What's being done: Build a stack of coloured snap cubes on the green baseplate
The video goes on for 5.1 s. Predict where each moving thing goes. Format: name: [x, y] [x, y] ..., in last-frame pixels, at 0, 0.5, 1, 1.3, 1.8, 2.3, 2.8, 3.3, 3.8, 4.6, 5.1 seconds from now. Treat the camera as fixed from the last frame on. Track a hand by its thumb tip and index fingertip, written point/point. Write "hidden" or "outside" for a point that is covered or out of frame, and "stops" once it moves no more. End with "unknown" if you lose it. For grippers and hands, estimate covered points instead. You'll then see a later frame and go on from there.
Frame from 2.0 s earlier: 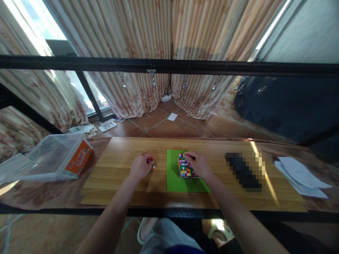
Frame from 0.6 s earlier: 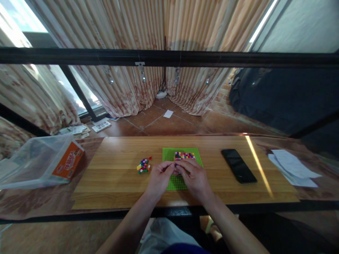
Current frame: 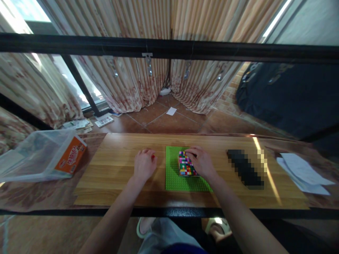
red snap cube: [154, 155] [161, 158] [170, 162] [182, 164] [185, 167] hidden hidden hidden hidden hidden hidden
pink snap cube: hidden hidden hidden hidden hidden hidden hidden hidden hidden [169, 158] [183, 161]
dark purple snap cube: hidden hidden hidden hidden hidden hidden hidden hidden hidden [166, 159] [181, 162]
left hand: [155, 157]/[155, 155] [154, 156]/[156, 157] [171, 163]/[172, 158] [185, 168]/[183, 163] [187, 169]/[187, 166] [152, 159]/[152, 157] [145, 160]/[148, 159] [145, 159]/[149, 160] [147, 159]/[150, 160] [167, 159]/[169, 158] [183, 163]/[184, 161]
right hand: [187, 152]/[183, 154] [185, 153]/[182, 155] [188, 155]/[183, 150] [187, 170]/[181, 166] [188, 169]/[183, 167] [190, 152]/[187, 151] [191, 152]/[187, 152] [190, 153]/[186, 154] [189, 154]/[184, 152] [192, 153]/[187, 147] [185, 162]/[180, 160]

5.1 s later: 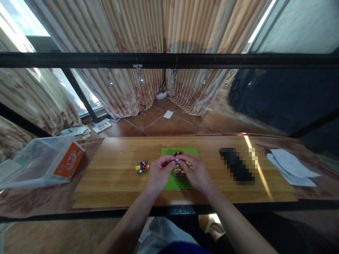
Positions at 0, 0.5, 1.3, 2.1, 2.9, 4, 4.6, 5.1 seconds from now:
white snap cube: hidden hidden hidden hidden hidden [156, 158] [173, 156] [193, 151]
green snap cube: hidden hidden hidden hidden hidden hidden [171, 163] [166, 168]
left hand: [176, 162]/[177, 160] [176, 163]/[177, 161] [169, 165]/[171, 162] [180, 164]/[180, 160] [150, 168]/[146, 158] [157, 159]/[159, 158] [174, 158]/[172, 154] [170, 162]/[167, 164]
right hand: [178, 161]/[174, 159] [189, 154]/[185, 155] [183, 152]/[181, 156] [183, 164]/[178, 162] [187, 153]/[184, 155] [182, 156]/[177, 156] [174, 157]/[169, 156] [194, 152]/[191, 153]

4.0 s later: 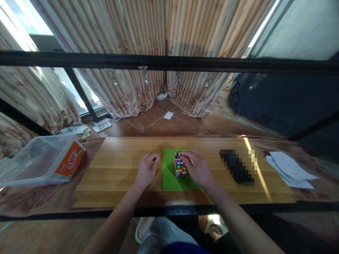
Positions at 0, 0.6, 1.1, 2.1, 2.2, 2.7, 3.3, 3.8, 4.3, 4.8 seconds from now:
white snap cube: [158, 158] [175, 156] [194, 152] hidden hidden hidden hidden hidden hidden hidden
green snap cube: hidden [173, 163] [168, 168] hidden hidden hidden [166, 169] [167, 168] [177, 164] hidden
left hand: [158, 159]/[160, 158] [176, 158]/[174, 154] [172, 162]/[169, 164] [176, 162]/[176, 162] [179, 162]/[178, 162] [181, 164]/[181, 165] [168, 163]/[168, 167] [168, 164]/[168, 166] [173, 164]/[174, 160] [186, 175]/[185, 161]
right hand: [184, 157]/[178, 156] [176, 157]/[171, 157] [195, 153]/[192, 154] [192, 155]/[188, 154] [187, 162]/[182, 161] [194, 157]/[190, 157] [190, 153]/[186, 154] [191, 154]/[186, 155] [183, 164]/[177, 163] [184, 175]/[179, 175]

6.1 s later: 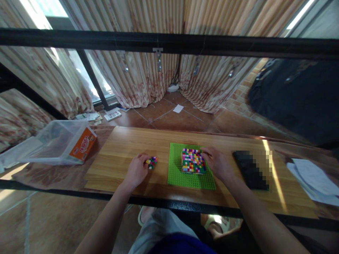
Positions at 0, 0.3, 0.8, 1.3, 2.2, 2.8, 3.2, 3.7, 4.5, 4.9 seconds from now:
white snap cube: hidden hidden [185, 166] [185, 166] [169, 165] [175, 165] [176, 164] [160, 165] [155, 165] hidden
yellow snap cube: [148, 162] [148, 160] [183, 166] [185, 168] hidden hidden hidden hidden hidden hidden
left hand: [146, 164]/[152, 161] [147, 162]/[150, 161] [187, 170]/[185, 167] [187, 168]/[184, 165] [170, 167]/[167, 166] [177, 167]/[174, 166] [178, 166]/[175, 164] [164, 169]/[157, 164] [157, 168]/[153, 163] [155, 165]/[149, 162]
right hand: [203, 153]/[199, 151] [202, 158]/[197, 155] [186, 168]/[184, 168] [204, 169]/[202, 169] [203, 151]/[201, 151] [201, 151]/[200, 150] [225, 162]/[225, 157] [236, 166]/[254, 165] [237, 165]/[251, 161] [256, 173]/[256, 165]

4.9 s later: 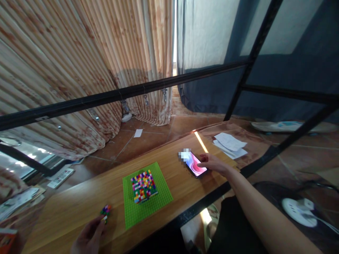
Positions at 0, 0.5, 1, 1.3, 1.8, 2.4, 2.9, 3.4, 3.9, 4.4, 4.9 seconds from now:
yellow snap cube: hidden hidden hidden hidden hidden hidden hidden hidden [140, 196] [137, 188] [134, 182]
left hand: [106, 221]/[103, 219] [106, 216]/[104, 215] [106, 217]/[104, 215] [108, 217]/[105, 214] [129, 203]/[130, 200] [131, 184]/[134, 179] [131, 184]/[132, 177] [127, 190]/[127, 181] [138, 195]/[136, 189] [132, 192]/[132, 188] [136, 187]/[136, 176]
right hand: [197, 165]/[198, 157] [196, 155]/[200, 159] [202, 152]/[203, 160] [207, 149]/[207, 153] [206, 153]/[207, 152] [203, 154]/[204, 154] [201, 154]/[201, 155] [183, 161]/[182, 160] [142, 197]/[136, 196] [144, 187]/[141, 184] [139, 180]/[136, 180]

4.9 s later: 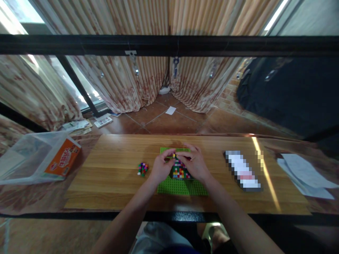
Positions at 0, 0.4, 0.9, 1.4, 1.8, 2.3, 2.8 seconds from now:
right hand: [178, 155]/[175, 154] [178, 155]/[176, 156] [176, 156]/[176, 156] [173, 155]/[170, 157] [175, 157]/[170, 159] [180, 156]/[177, 155] [177, 158]/[176, 153]

